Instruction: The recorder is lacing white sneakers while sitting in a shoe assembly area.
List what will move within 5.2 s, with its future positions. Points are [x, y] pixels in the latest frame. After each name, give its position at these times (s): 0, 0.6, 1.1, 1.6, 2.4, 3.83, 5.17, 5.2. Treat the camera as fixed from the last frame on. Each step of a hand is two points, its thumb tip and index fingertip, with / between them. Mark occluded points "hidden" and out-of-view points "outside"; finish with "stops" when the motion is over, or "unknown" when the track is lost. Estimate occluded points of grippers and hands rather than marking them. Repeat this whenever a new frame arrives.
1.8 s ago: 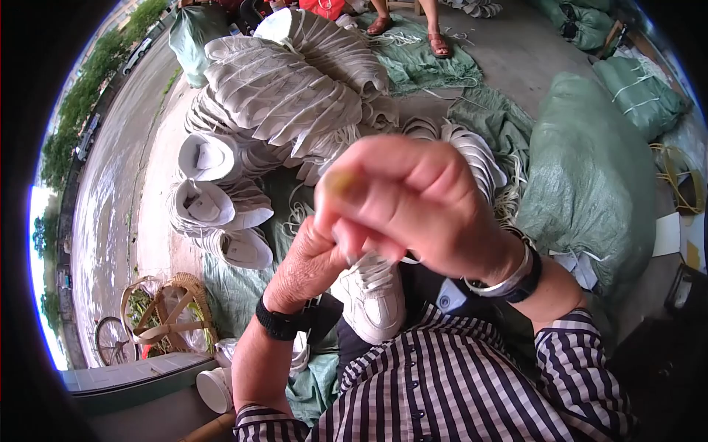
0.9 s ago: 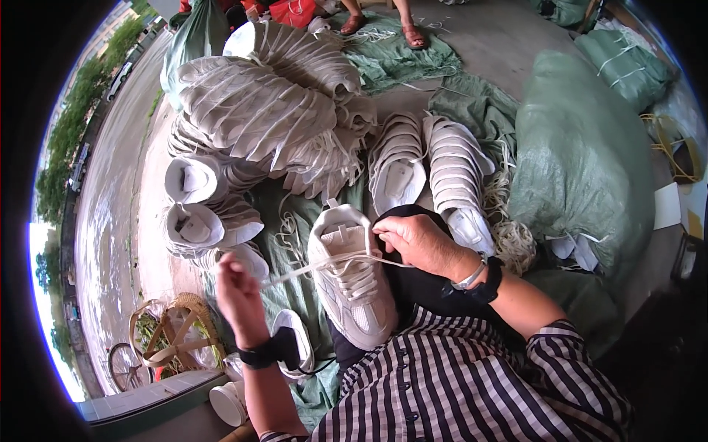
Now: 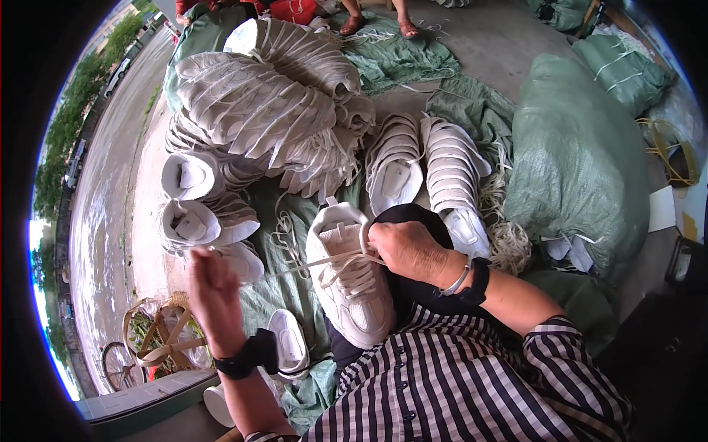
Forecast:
white sneaker upper: [351, 276] [352, 276] [350, 279] [350, 277] [346, 277] [340, 281] [304, 295] [292, 309]
white shoelace: [352, 265] [355, 266] [354, 266] [354, 266] [360, 257] [339, 271] [341, 347] [323, 377]
left hand: [190, 252]/[206, 249] [306, 257]/[313, 263] [316, 260]/[319, 266] [318, 263]/[321, 264] [327, 255]/[323, 262] [282, 237]/[297, 238] [210, 275]/[256, 273] [195, 285]/[245, 280]
right hand: [373, 242]/[382, 242] [374, 241]/[369, 229] [347, 210]/[348, 206] [387, 253]/[389, 246] [369, 230]/[368, 224] [374, 248]/[359, 234] [263, 286]/[246, 254] [249, 315]/[224, 269]

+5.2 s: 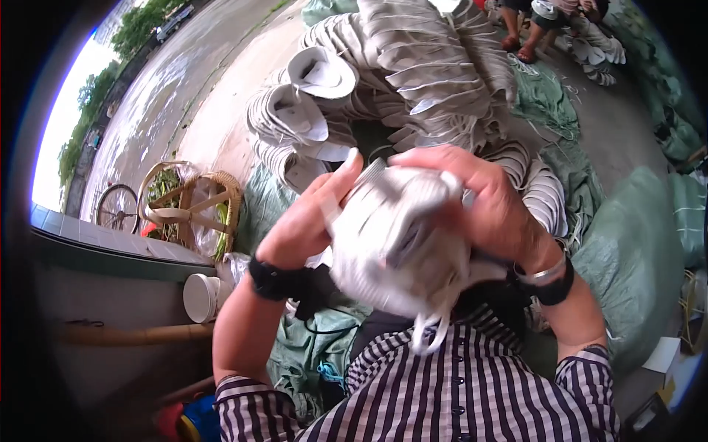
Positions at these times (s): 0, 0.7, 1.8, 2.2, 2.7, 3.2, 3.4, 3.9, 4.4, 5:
white sneaker upper: [400, 241] [310, 261] [317, 257] [315, 251] stops
stack of white sneaker uppers: [493, 187] [493, 187] [496, 188] [483, 191] [487, 199] [418, 234] [429, 266] [431, 257] [439, 265] [445, 269]
left hand: [344, 154]/[386, 186] [313, 301]/[312, 294] [318, 316]/[315, 297] [329, 321]/[321, 306] [347, 269]/[335, 259] [407, 222]/[421, 211] [385, 239]/[419, 227] [401, 227]/[413, 221] [433, 219]/[427, 186] [457, 256]/[455, 217]
right hand: [427, 214]/[415, 158] [494, 223]/[496, 203] [517, 218]/[521, 208] [503, 189]/[514, 181] [525, 192]/[527, 187] [497, 226]/[495, 195] [488, 228]/[480, 198] [480, 215]/[484, 193] [472, 232]/[471, 217] [480, 258]/[477, 233]

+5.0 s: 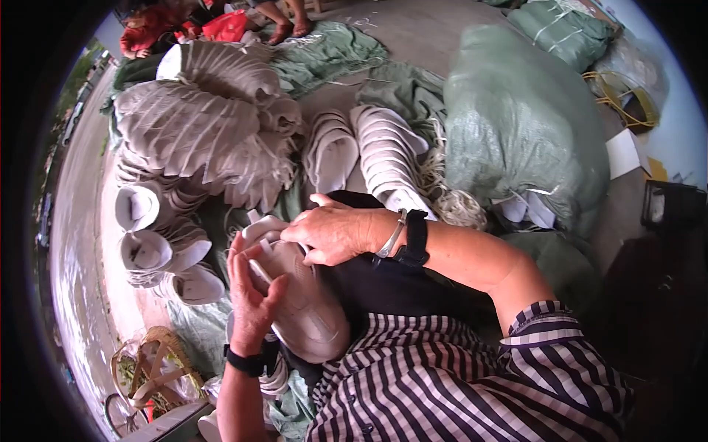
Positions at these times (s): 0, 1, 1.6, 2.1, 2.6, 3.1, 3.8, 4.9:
stack of white sneaker uppers: [297, 293] [297, 271] [291, 286] [276, 290] stops
bunch of white shoelaces: hidden [444, 230] [442, 175] [434, 120] [281, 306] [310, 314] [328, 336] [358, 335]
left hand: [284, 281]/[259, 250] [291, 268]/[258, 235] [285, 272]/[246, 233] [243, 308]/[238, 311] [248, 342]/[262, 331] [179, 392]/[186, 388] [248, 407]/[260, 411] [277, 339]/[293, 328]
right hand: [312, 260]/[295, 241] [433, 240]/[438, 242] [430, 123]/[440, 139] outside/[409, 2] [277, 333]/[274, 312] [480, 195]/[479, 196] [399, 283]/[403, 279] [410, 172]/[382, 164]

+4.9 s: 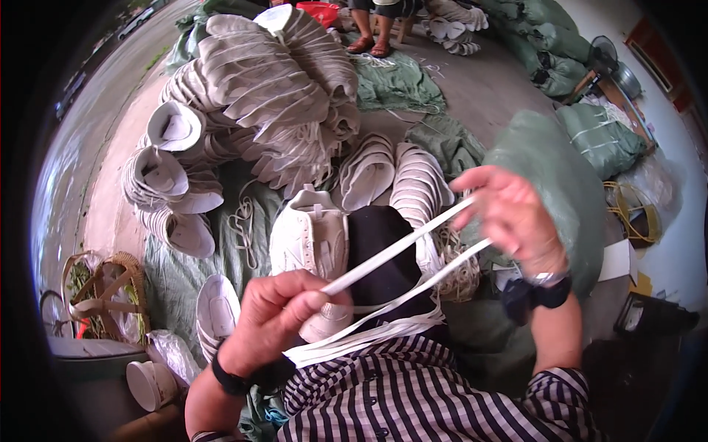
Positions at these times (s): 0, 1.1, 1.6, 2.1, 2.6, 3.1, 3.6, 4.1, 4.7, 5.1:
white shoelace: [398, 245] [371, 298] [379, 293] [383, 298] [381, 296] [380, 292] [361, 305] [357, 311] [361, 312] [343, 275]
left hand: [326, 301]/[338, 297] [318, 278]/[295, 233] [315, 292]/[337, 252] [326, 305]/[339, 275] [313, 314]/[329, 298] [313, 304]/[323, 287] [320, 277]/[300, 274] [314, 281]/[306, 268] [318, 279]/[316, 274] [286, 271]/[282, 278]
right hand: [487, 206]/[466, 193] [343, 220]/[337, 223] [332, 216]/[332, 215] [328, 220]/[327, 217] [326, 210]/[327, 225] [321, 202]/[320, 215] [347, 265]/[349, 267] [342, 274]/[342, 272] [339, 275]/[339, 271] [364, 284]/[365, 278]

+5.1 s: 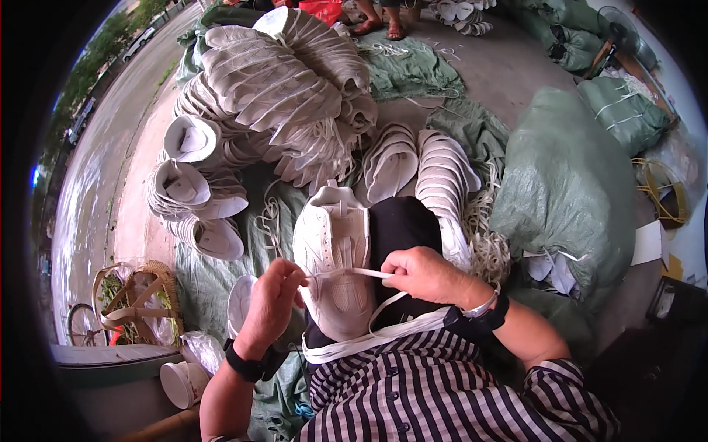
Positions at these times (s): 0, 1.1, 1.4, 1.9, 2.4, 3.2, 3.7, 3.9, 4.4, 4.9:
stack of white sneaker uppers: [334, 262] [334, 262] [334, 262] [334, 262] [333, 257] [341, 245] [336, 243] [335, 241] [338, 248] [335, 249]
white shoelace: [363, 272] [351, 279] [353, 273] [357, 272] [367, 286] [390, 297] [383, 284] [390, 287] stops
left hand: [304, 271]/[302, 278] [92, 363]/[90, 357] [112, 397]/[111, 393] [263, 246]/[279, 242] [362, 272]/[357, 274] [367, 270]/[360, 273] [347, 250]/[348, 237] [364, 261]/[362, 254] [376, 269]/[363, 271] [350, 257]/[354, 251]
right hand: [385, 280]/[387, 274] [676, 235]/[672, 222] [678, 286]/[679, 278] [430, 245]/[427, 240] [378, 276]/[380, 273] [371, 269]/[376, 270] [375, 273]/[368, 262] [378, 276]/[369, 267] [374, 275]/[377, 271] [370, 270]/[375, 264]

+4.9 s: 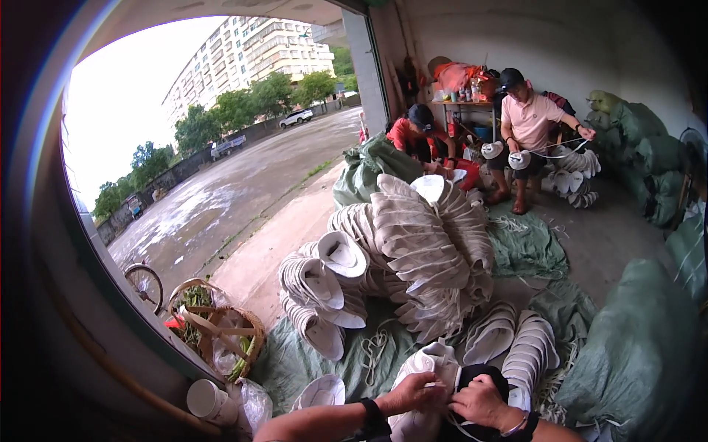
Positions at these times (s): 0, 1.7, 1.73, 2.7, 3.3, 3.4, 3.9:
white shoelace: [456, 422] [446, 408] [445, 409] [439, 412] [437, 417] [436, 418] [422, 411]
left hand: [440, 392]/[444, 389] [411, 405]/[409, 403] [411, 406]/[408, 403] [413, 407]/[409, 409] [417, 408]/[409, 408] [416, 407]/[407, 406] [423, 407]/[425, 393]
right hand: [450, 405]/[454, 402] [454, 375]/[445, 380] [449, 372]/[440, 376] [437, 399]/[428, 401] [431, 396]/[429, 412] [428, 397]/[423, 411] [429, 406]/[427, 403]

